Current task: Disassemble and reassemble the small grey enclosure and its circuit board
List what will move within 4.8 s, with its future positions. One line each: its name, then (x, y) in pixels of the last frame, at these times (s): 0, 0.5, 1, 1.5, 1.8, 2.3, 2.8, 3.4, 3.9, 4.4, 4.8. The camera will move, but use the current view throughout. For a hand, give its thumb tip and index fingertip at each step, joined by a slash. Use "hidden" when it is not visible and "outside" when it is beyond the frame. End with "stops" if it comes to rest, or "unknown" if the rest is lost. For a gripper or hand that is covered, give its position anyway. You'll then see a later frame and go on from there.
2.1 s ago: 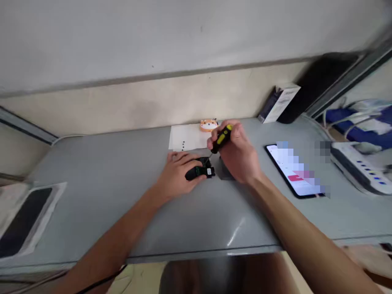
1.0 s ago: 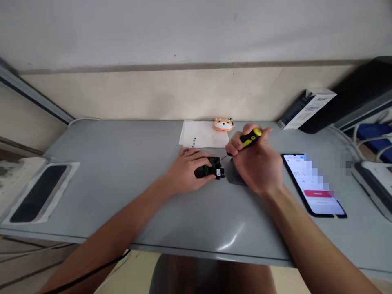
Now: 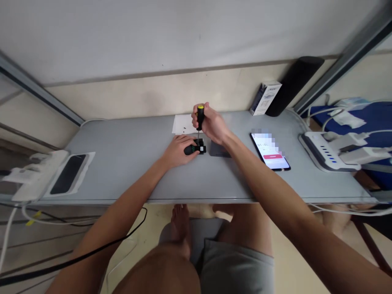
black and yellow screwdriver: (200, 121) (206, 118) (207, 115) (206, 116) (203, 117) (205, 116) (204, 116) (206, 116) (207, 118) (207, 118) (204, 117)
left hand: (197, 151)/(196, 149) (196, 151)/(195, 150) (197, 153)/(202, 149) (197, 151)/(198, 148) (197, 151)/(196, 149) (197, 152)/(197, 148) (196, 152)/(197, 147) (196, 152)/(197, 148) (180, 132)/(180, 136) (179, 126)/(180, 130) (197, 147)/(196, 137)
right hand: (207, 91)/(198, 113) (211, 95)/(204, 111) (218, 93)/(207, 110) (216, 95)/(207, 109) (211, 97)/(208, 111) (212, 96)/(208, 111) (214, 95)/(206, 111) (219, 92)/(207, 110) (211, 96)/(210, 110) (210, 99)/(211, 111) (210, 100)/(204, 111)

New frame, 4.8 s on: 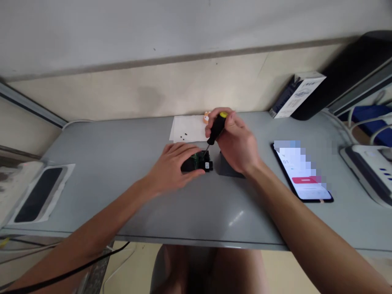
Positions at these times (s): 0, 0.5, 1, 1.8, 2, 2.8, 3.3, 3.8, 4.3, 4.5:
black and yellow screwdriver: (216, 131) (215, 130) (217, 128) (215, 129) (219, 126) (223, 126) (246, 112) (208, 124) (191, 126) (192, 126)
left hand: (203, 166)/(202, 150) (201, 166)/(201, 162) (202, 166)/(202, 162) (201, 166)/(200, 162) (201, 167)/(200, 161) (198, 163)/(198, 156) (194, 132)/(194, 137) (183, 135)/(185, 142) (184, 148)/(185, 156) (184, 148)/(185, 156)
right hand: (227, 106)/(216, 121) (229, 102)/(213, 122) (228, 103)/(215, 118) (233, 102)/(217, 120) (238, 96)/(217, 120) (254, 87)/(224, 119) (280, 77)/(257, 102) (225, 91)/(213, 119) (202, 94)/(197, 121) (201, 97)/(198, 123)

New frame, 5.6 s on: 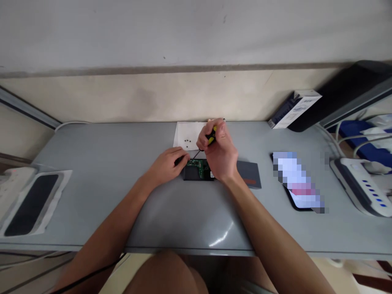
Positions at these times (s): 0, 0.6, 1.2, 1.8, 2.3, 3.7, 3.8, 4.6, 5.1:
right hand: (219, 118)/(210, 136) (220, 119)/(211, 137) (220, 119)/(209, 138) (222, 118)/(211, 137) (221, 118)/(211, 137) (228, 117)/(214, 136) stops

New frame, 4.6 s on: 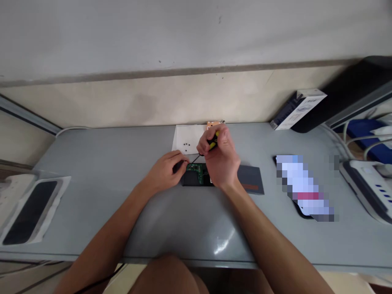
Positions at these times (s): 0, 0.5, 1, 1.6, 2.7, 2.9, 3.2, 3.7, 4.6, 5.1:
black and yellow screwdriver: (211, 145) (210, 145) (242, 134) (283, 125) (231, 163) (228, 164) (232, 167) (233, 166) (237, 166) (264, 197)
green circuit board: (201, 173) (201, 173) (201, 173) (201, 173) (209, 200) (209, 198) (206, 195) stops
grey enclosure base tray: (197, 176) (197, 176) (197, 176) (197, 176) (197, 176) (197, 176) (190, 177) (188, 170) (191, 169) (192, 169)
grey enclosure cover with red lettering: (247, 179) (247, 179) (247, 179) (247, 179) (224, 169) (220, 168) (220, 171) (218, 167) (222, 169) (225, 175)
left hand: (186, 161)/(189, 165) (187, 161)/(188, 167) (189, 153)/(190, 156) (210, 143)/(209, 145) (210, 212)/(219, 190) (212, 212)/(218, 189) (182, 168)/(184, 163) (178, 171)/(181, 165) (181, 177)/(181, 158) (181, 178)/(181, 158)
right hand: (222, 125)/(212, 142) (223, 124)/(213, 141) (285, 102)/(253, 126) (363, 92)/(297, 117) (222, 169)/(219, 156) (218, 168)/(215, 157) (222, 164)/(220, 160) (224, 162)/(221, 161) (228, 162)/(224, 162) (250, 163)/(244, 166)

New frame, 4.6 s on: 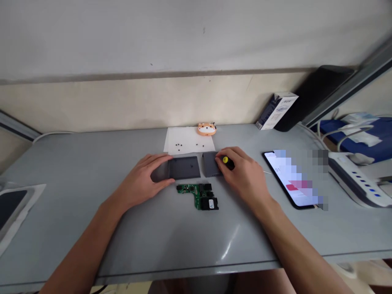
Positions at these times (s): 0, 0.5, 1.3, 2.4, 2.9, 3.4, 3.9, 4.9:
black and yellow screwdriver: (229, 163) (258, 187) (208, 169) (209, 172) (230, 134) (228, 134) (229, 136) (221, 141)
green circuit board: (200, 196) (200, 196) (189, 169) (186, 174) (191, 174) stops
grey enclosure base tray: (184, 167) (184, 167) (179, 171) (181, 175) stops
tiny dark screw: (203, 146) (203, 146) (203, 146) (203, 146) (203, 146) (203, 145) (194, 144) hidden
left hand: (173, 177)/(173, 158) (173, 178)/(173, 158) (168, 182)/(170, 157) (176, 187)/(174, 157) (196, 187)/(199, 162) (193, 180)/(197, 160) (194, 180)/(197, 161) (184, 161)/(186, 163)
right hand: (220, 159)/(216, 160) (240, 154)/(236, 160) (198, 180)/(191, 170) (197, 178)/(190, 167) (245, 109)/(230, 131) (238, 112)/(229, 133) (245, 118)/(234, 132) (234, 118)/(225, 136)

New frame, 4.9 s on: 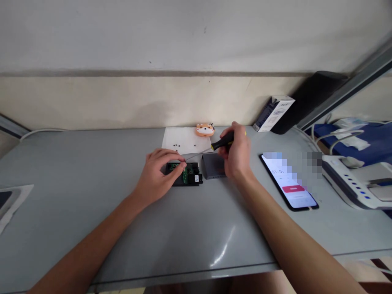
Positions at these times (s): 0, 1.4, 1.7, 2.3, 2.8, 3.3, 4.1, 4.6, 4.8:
black and yellow screwdriver: (220, 143) (216, 145) (216, 145) (214, 148) (211, 149) (211, 140) (220, 144) (217, 143) (210, 142)
left hand: (183, 163)/(184, 164) (189, 181)/(193, 165) (189, 181)/(193, 164) (189, 180)/(192, 164) (191, 183)/(189, 173) (190, 180)/(190, 174) (189, 180)/(190, 175) (188, 181)/(189, 176) (191, 182)/(190, 176)
right hand: (234, 120)/(224, 137) (218, 125)/(216, 138) (214, 127)/(213, 138) (209, 130)/(211, 141) (200, 135)/(212, 149) (228, 113)/(201, 128) (219, 118)/(216, 138) (216, 119)/(218, 138) (220, 117)/(209, 132)

